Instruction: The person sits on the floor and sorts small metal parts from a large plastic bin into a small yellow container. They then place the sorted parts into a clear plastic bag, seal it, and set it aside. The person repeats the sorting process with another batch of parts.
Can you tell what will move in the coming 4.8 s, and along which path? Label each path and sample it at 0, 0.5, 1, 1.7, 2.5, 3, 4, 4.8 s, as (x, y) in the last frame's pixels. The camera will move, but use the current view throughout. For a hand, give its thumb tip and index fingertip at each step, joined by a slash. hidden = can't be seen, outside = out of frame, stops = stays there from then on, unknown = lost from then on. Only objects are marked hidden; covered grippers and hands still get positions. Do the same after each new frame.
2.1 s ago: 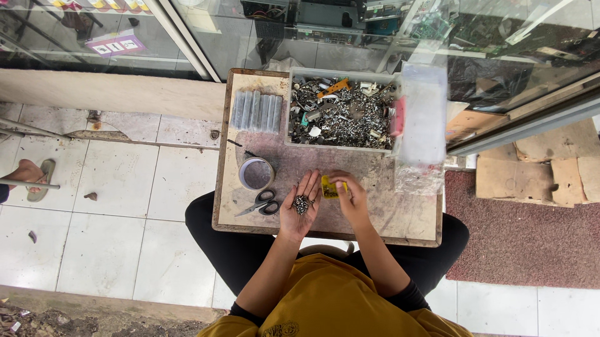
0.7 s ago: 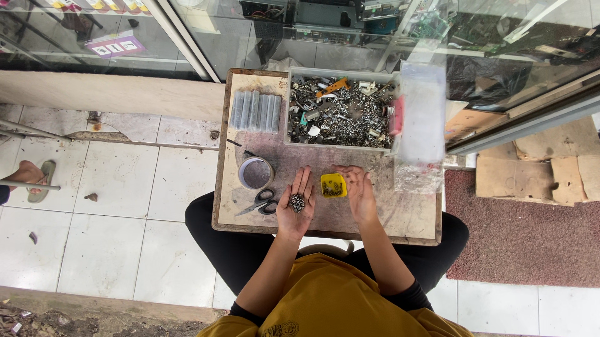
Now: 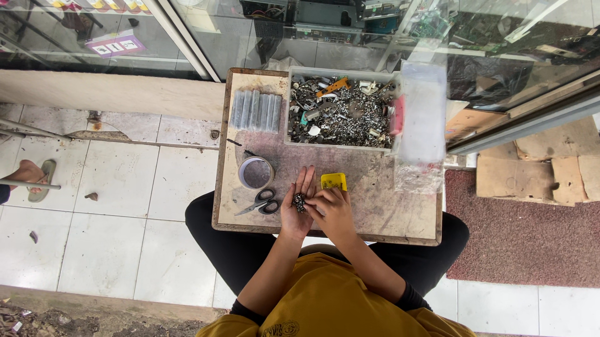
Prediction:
right hand: (305, 204)/(307, 202) (318, 197)/(314, 194) (366, 170)/(345, 163) (309, 203)/(307, 199) (309, 210)/(310, 205) (362, 176)/(346, 170) (306, 207)/(310, 200) (369, 172)/(349, 167)

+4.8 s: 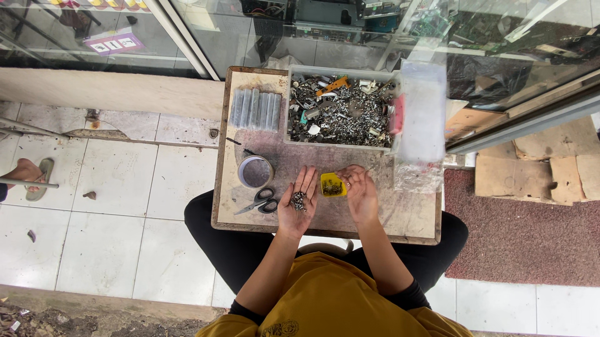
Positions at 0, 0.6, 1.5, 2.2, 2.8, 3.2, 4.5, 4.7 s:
right hand: (369, 171)/(348, 166) (304, 207)/(304, 202) (302, 207)/(302, 205) (352, 179)/(340, 166) (349, 182)/(335, 171) (301, 209)/(303, 205) (316, 200)/(317, 196) (320, 195)/(320, 193)

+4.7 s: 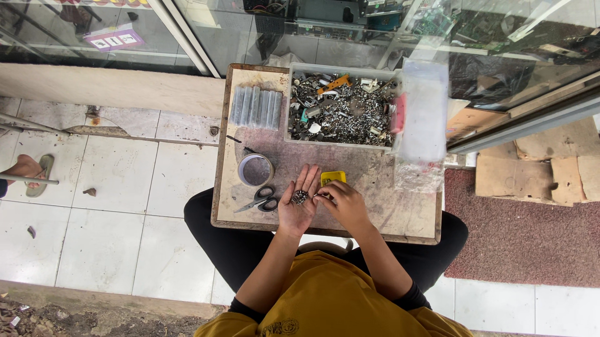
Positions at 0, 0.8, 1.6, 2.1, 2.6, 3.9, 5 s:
right hand: (320, 195)/(320, 192) (371, 171)/(345, 163) (309, 196)/(306, 194) (308, 198)/(307, 195) (312, 198)/(313, 192) (307, 205)/(309, 196) (350, 179)/(340, 170)

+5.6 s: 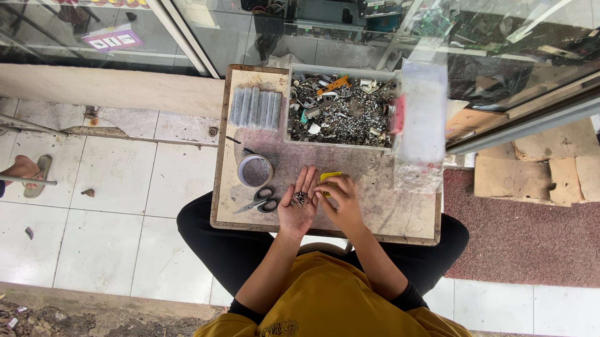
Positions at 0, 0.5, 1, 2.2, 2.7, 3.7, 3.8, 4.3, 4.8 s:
left hand: (292, 186)/(305, 167) (294, 187)/(307, 168) (295, 187)/(308, 168) (291, 186)/(305, 167) (289, 186)/(304, 168) (297, 187)/(312, 171) (298, 187)/(313, 171) (299, 187)/(313, 172) (296, 183)/(297, 199)
right hand: (317, 192)/(315, 190) (303, 206)/(306, 202) (306, 208)/(309, 204) (328, 196)/(333, 193) (352, 180)/(342, 170) (306, 198)/(308, 194) (307, 202)/(308, 195) (310, 199)/(307, 193) (356, 169)/(342, 170)

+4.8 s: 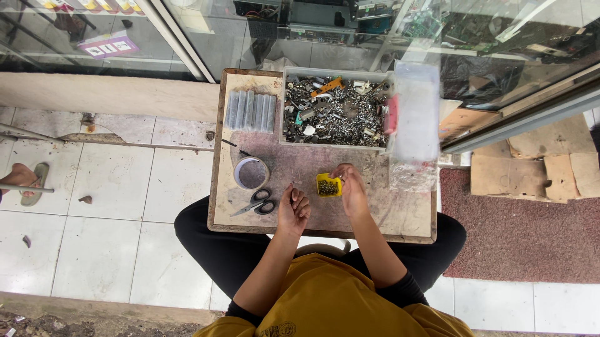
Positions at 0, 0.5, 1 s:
left hand: (291, 184)/(293, 200) (328, 117)/(323, 132) (356, 137)/(347, 123)
right hand: (350, 169)/(337, 170) (376, 176)/(361, 180) (408, 157)/(407, 148)

